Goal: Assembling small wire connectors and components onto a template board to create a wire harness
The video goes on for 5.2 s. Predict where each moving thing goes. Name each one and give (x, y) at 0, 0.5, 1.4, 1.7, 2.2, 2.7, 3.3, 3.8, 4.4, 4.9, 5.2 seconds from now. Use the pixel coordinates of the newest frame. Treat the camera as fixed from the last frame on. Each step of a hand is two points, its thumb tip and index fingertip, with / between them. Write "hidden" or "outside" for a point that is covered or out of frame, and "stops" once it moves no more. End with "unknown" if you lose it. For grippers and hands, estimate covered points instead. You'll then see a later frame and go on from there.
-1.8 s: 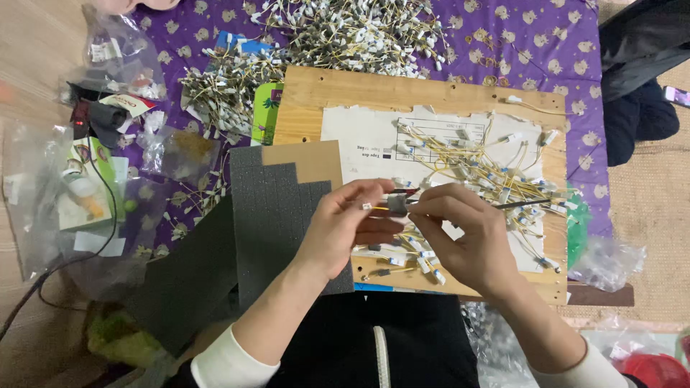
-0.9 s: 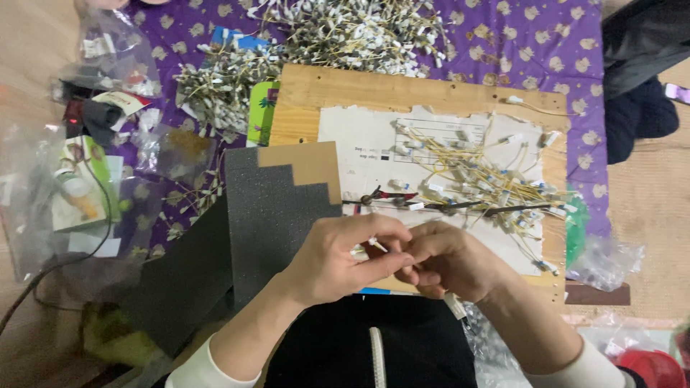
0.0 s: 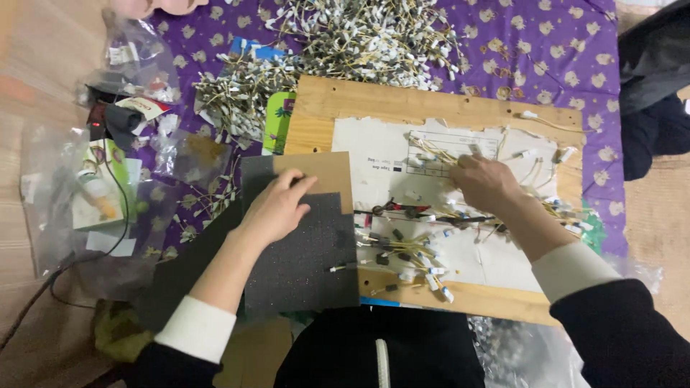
yellow wire with white connectors: hidden (446, 173) (415, 206) (418, 210) (420, 210) (421, 211) (429, 214) (431, 218) (435, 229) (414, 238) hidden
small gray foam strip: hidden (330, 202) (398, 218) (406, 211) (408, 213) (409, 215) (419, 199) (417, 213) (424, 227) hidden hidden
left hand: (308, 209)/(315, 183) (330, 217)/(332, 200) (398, 230)/(392, 224) (407, 222)/(400, 218) (409, 223)/(404, 220) (414, 209)/(403, 214) (389, 182)/(424, 198) (414, 222)/(418, 197) (426, 246)/(429, 190) (411, 244)/(415, 238) (354, 228)/(365, 220)
right hand: (460, 180)/(460, 181) (448, 170)/(441, 160) (422, 209)/(413, 204) (423, 210)/(414, 204) (423, 210)/(414, 202) (428, 214)/(419, 205) (438, 214)/(434, 209) (438, 225)/(435, 220) (443, 232)/(435, 235) (473, 200)/(469, 196) (464, 166)/(460, 158)

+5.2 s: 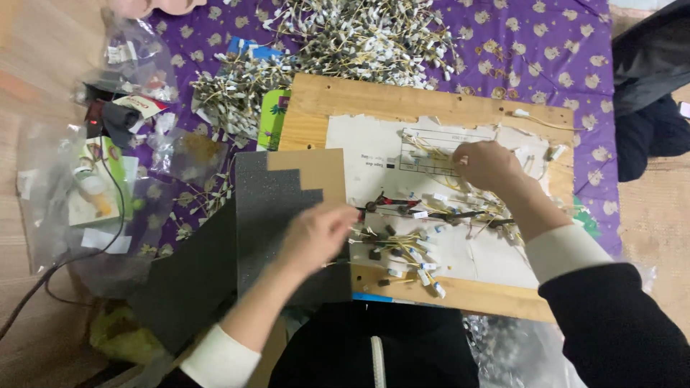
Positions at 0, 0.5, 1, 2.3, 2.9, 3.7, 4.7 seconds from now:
yellow wire with white connectors: hidden hidden (470, 191) (405, 202) (410, 205) (412, 206) (420, 207)
small gray foam strip: hidden (292, 184) (291, 188) (379, 220) (399, 210) (402, 208) (410, 192)
left hand: (347, 227)/(358, 218) (292, 197)/(296, 178) (298, 197)/(280, 188) (373, 225)/(374, 220) (398, 219)/(394, 216) (402, 211)/(396, 213) (385, 180)/(416, 197)
right hand: (458, 165)/(453, 158) (465, 165)/(469, 170) (473, 165)/(473, 170) (412, 203)/(407, 204) (414, 207)/(411, 203) (417, 205)/(412, 201) (425, 210)/(423, 208)

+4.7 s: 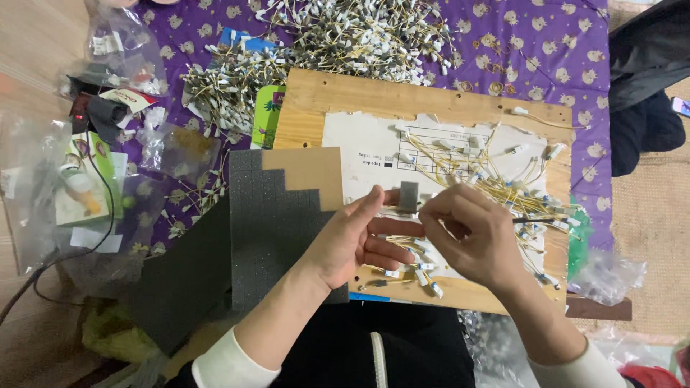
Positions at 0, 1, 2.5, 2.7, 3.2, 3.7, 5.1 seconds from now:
yellow wire with white connectors: (418, 213) (419, 237) hidden hidden hidden hidden hidden
small gray foam strip: (409, 197) (407, 235) hidden hidden hidden hidden hidden
yellow wire with white connectors: hidden hidden (449, 196) (439, 194) (417, 194) (395, 201) (407, 207)
small gray foam strip: hidden hidden (305, 202) (301, 204) (304, 192) (327, 191) (396, 211)
left hand: (383, 187)/(413, 201) (408, 254)/(414, 206) (304, 215)/(301, 203) (308, 215)/(289, 206) (312, 195)/(294, 193) (331, 202)/(314, 199) (402, 200)/(406, 226)
right hand: (423, 216)/(422, 215) (423, 244)/(422, 248) (456, 172)/(447, 157) (449, 180)/(514, 99) (424, 191)/(410, 178) (402, 200)/(389, 194) (416, 211)/(409, 206)

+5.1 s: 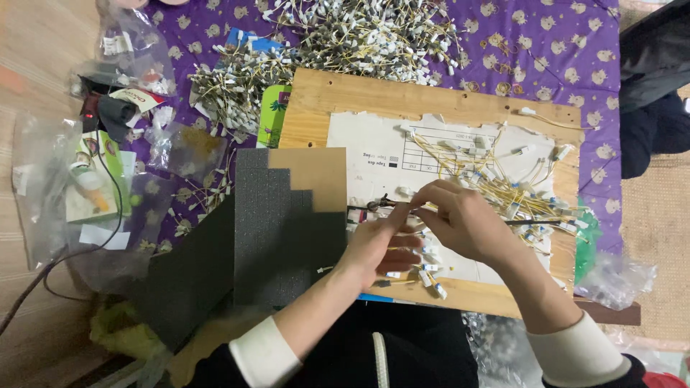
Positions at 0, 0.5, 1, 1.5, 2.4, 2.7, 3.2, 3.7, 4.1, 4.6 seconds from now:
yellow wire with white connectors: (413, 209) (418, 216) (422, 220) (424, 228) (413, 247) (408, 233) hidden hidden hidden hidden
small gray foam strip: (402, 212) (405, 203) (408, 218) (412, 227) (391, 249) hidden hidden hidden hidden hidden
bunch of foam-wrapped yellow wires: (418, 264) (418, 264) (418, 264) (418, 264) (418, 264) (418, 264) (466, 229) (513, 236) outside hidden
left hand: (408, 202)/(412, 227) (380, 182)/(415, 203) (411, 228)/(404, 193) (409, 240)/(406, 183) (411, 257)/(427, 228) (391, 243)/(402, 229) (408, 275)/(427, 220) (431, 265)/(430, 249) (476, 74)/(442, 57) (347, 194)/(339, 183)
right hand: (422, 213)/(415, 207) (426, 218)/(420, 217) (430, 225)/(423, 227) (431, 239)/(428, 236) (420, 262)/(416, 260) (502, 250)/(492, 245) (497, 283)/(490, 277) (530, 275)/(522, 266) (611, 187)/(605, 178) (594, 122)/(596, 115)

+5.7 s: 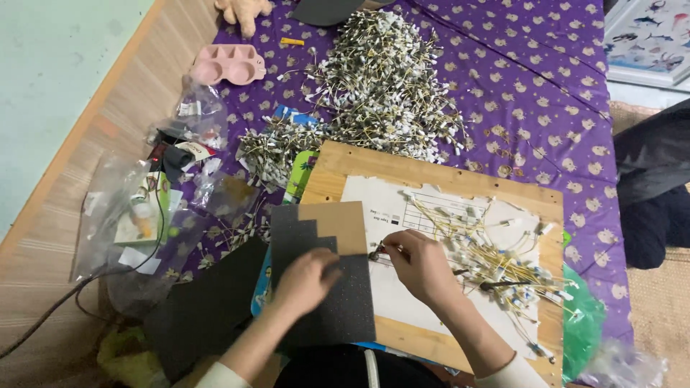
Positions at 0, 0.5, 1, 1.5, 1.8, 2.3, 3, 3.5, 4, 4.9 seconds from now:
yellow wire with white connectors: (390, 248) (395, 252) (402, 254) (410, 255) (410, 256) (410, 257) (414, 257) (411, 261) (414, 259) (414, 273)
small gray foam strip: hidden (296, 214) (294, 219) (394, 264) (403, 260) (403, 260) (409, 242) (407, 263) (406, 250) (398, 264)
left hand: (337, 271)/(340, 258) (296, 226)/(306, 207) (301, 227)/(293, 221) (392, 275)/(383, 276) (402, 268)/(394, 275) (406, 257)/(399, 271) (381, 221)/(414, 248) (409, 258)/(408, 257) (390, 233)/(402, 226) (419, 273)/(421, 252)
right hand: (388, 249)/(384, 244) (401, 256)/(396, 257) (410, 259)/(404, 250) (412, 260)/(408, 255) (413, 258)/(409, 255) (417, 261)/(410, 254) (422, 258)/(421, 255) (420, 260)/(419, 263) (423, 259)/(418, 265) (422, 277)/(419, 281)

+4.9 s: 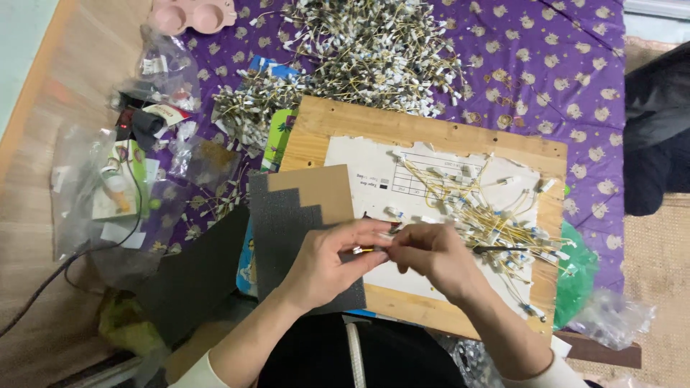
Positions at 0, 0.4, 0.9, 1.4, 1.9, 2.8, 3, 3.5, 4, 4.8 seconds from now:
yellow wire with white connectors: (386, 248) (388, 279) stops
yellow wire with white connectors: hidden hidden hidden (473, 184) (379, 220) (385, 224) (383, 226) (382, 227) (387, 228) (409, 265)
small gray foam strip: hidden hidden (284, 200) (281, 204) (303, 198) (373, 228) (373, 227) (372, 214) (375, 225) hidden
left hand: (386, 256)/(389, 232) (378, 264)/(385, 248) (285, 210)/(300, 184) (291, 211)/(277, 199) (308, 202)/(291, 199) (376, 229)/(368, 239) (381, 221)/(370, 238) (338, 190)/(379, 215) (359, 225)/(370, 201) (388, 257)/(394, 253)
right hand: (392, 256)/(390, 260) (470, 178)/(468, 176) (483, 191)/(480, 192) (481, 185)/(476, 181) (382, 223)/(377, 219) (392, 232)/(382, 217) (389, 232)/(381, 214) (387, 231)/(384, 227) (394, 232)/(385, 232) (515, 200)/(508, 193)

